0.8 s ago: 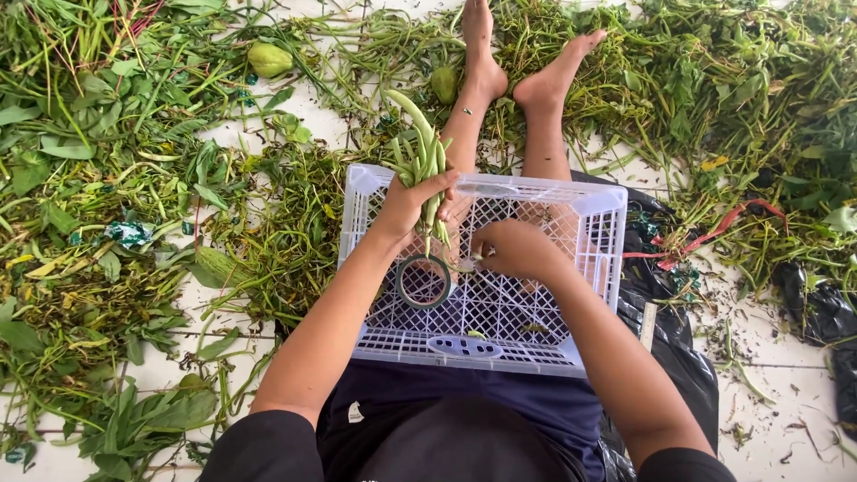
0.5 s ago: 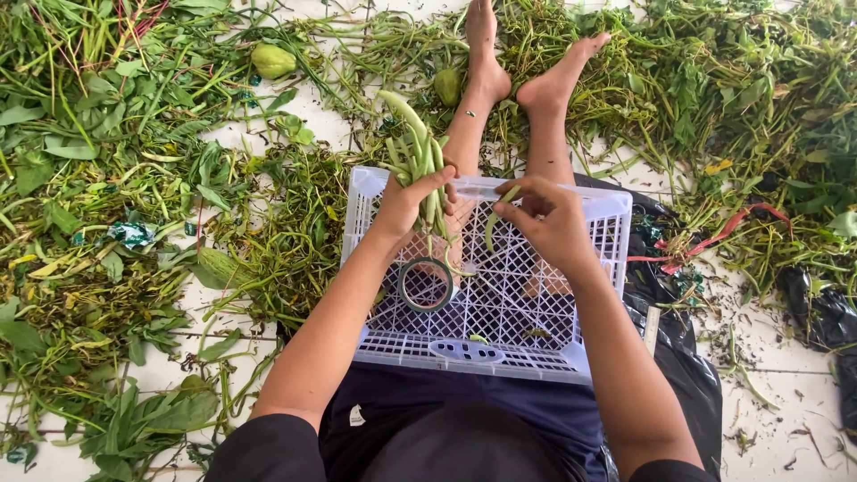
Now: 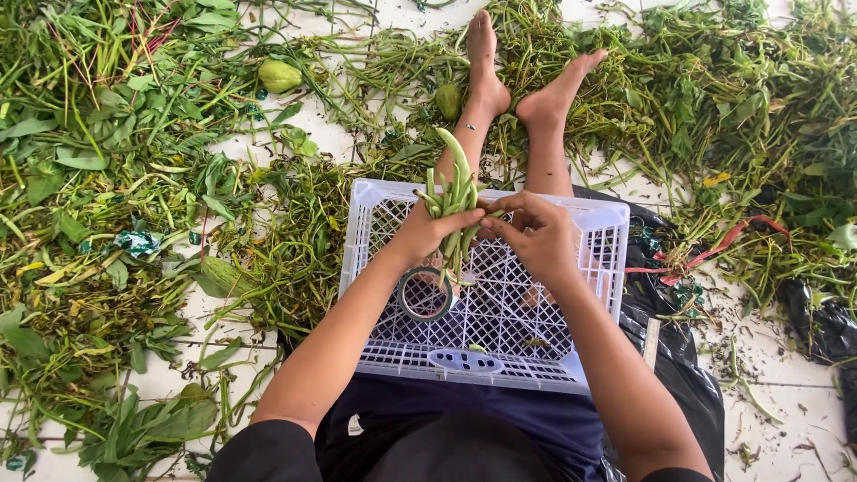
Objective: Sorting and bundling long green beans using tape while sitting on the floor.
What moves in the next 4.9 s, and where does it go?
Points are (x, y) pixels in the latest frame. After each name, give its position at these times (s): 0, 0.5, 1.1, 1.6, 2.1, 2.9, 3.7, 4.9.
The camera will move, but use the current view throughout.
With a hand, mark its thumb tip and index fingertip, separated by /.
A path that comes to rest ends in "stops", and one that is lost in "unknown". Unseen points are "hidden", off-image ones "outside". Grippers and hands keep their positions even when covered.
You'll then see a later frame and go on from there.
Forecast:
bunch of green beans: (455, 204) (456, 210) (434, 197) (426, 189) (443, 200) (412, 172) (442, 163) (449, 211)
roll of green tape: (426, 293) (426, 293) (426, 293) (426, 293) (426, 293) (427, 296) (501, 207) (470, 249)
single green bean: hidden hidden hidden (508, 199) (479, 192) hidden hidden hidden
left hand: (486, 224)/(483, 207) (486, 221)/(486, 214) (459, 191)/(455, 200) (449, 184)/(449, 177) (481, 200)/(472, 191) (443, 178)/(432, 177) (483, 181)/(466, 165) (471, 246)/(461, 231)
right hand: (485, 222)/(494, 209) (496, 210)/(499, 190) (461, 293)/(467, 278) (515, 213)/(514, 202) (486, 213)/(482, 224) (455, 302)/(433, 281) (534, 184)/(521, 170) (501, 224)/(496, 215)

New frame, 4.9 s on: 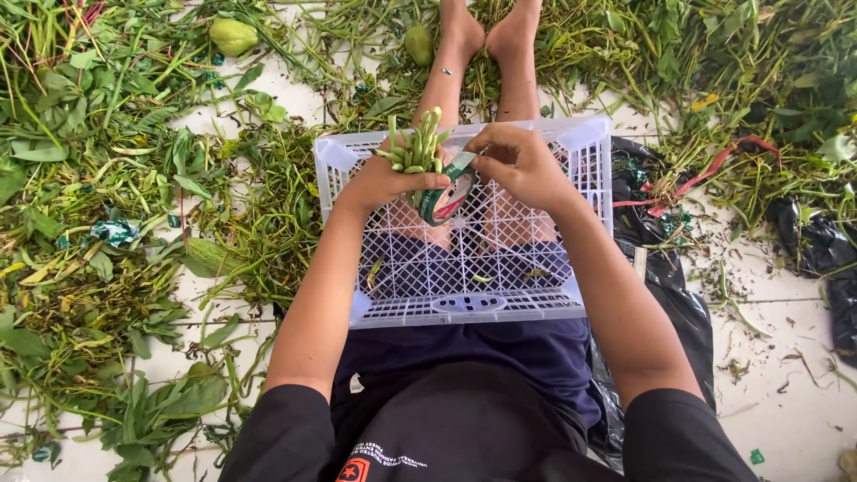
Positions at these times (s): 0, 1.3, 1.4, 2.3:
bunch of green beans: (419, 153) (420, 151) (421, 152) (404, 137)
roll of green tape: (446, 191) (449, 199) (449, 200) (464, 190)
left hand: (446, 187)/(434, 173) (448, 178)/(444, 155) (439, 179)/(443, 158) (435, 148)/(432, 134)
right hand: (476, 161)/(469, 152) (460, 159)/(456, 131) (465, 162)/(463, 117) (470, 155)/(471, 126)

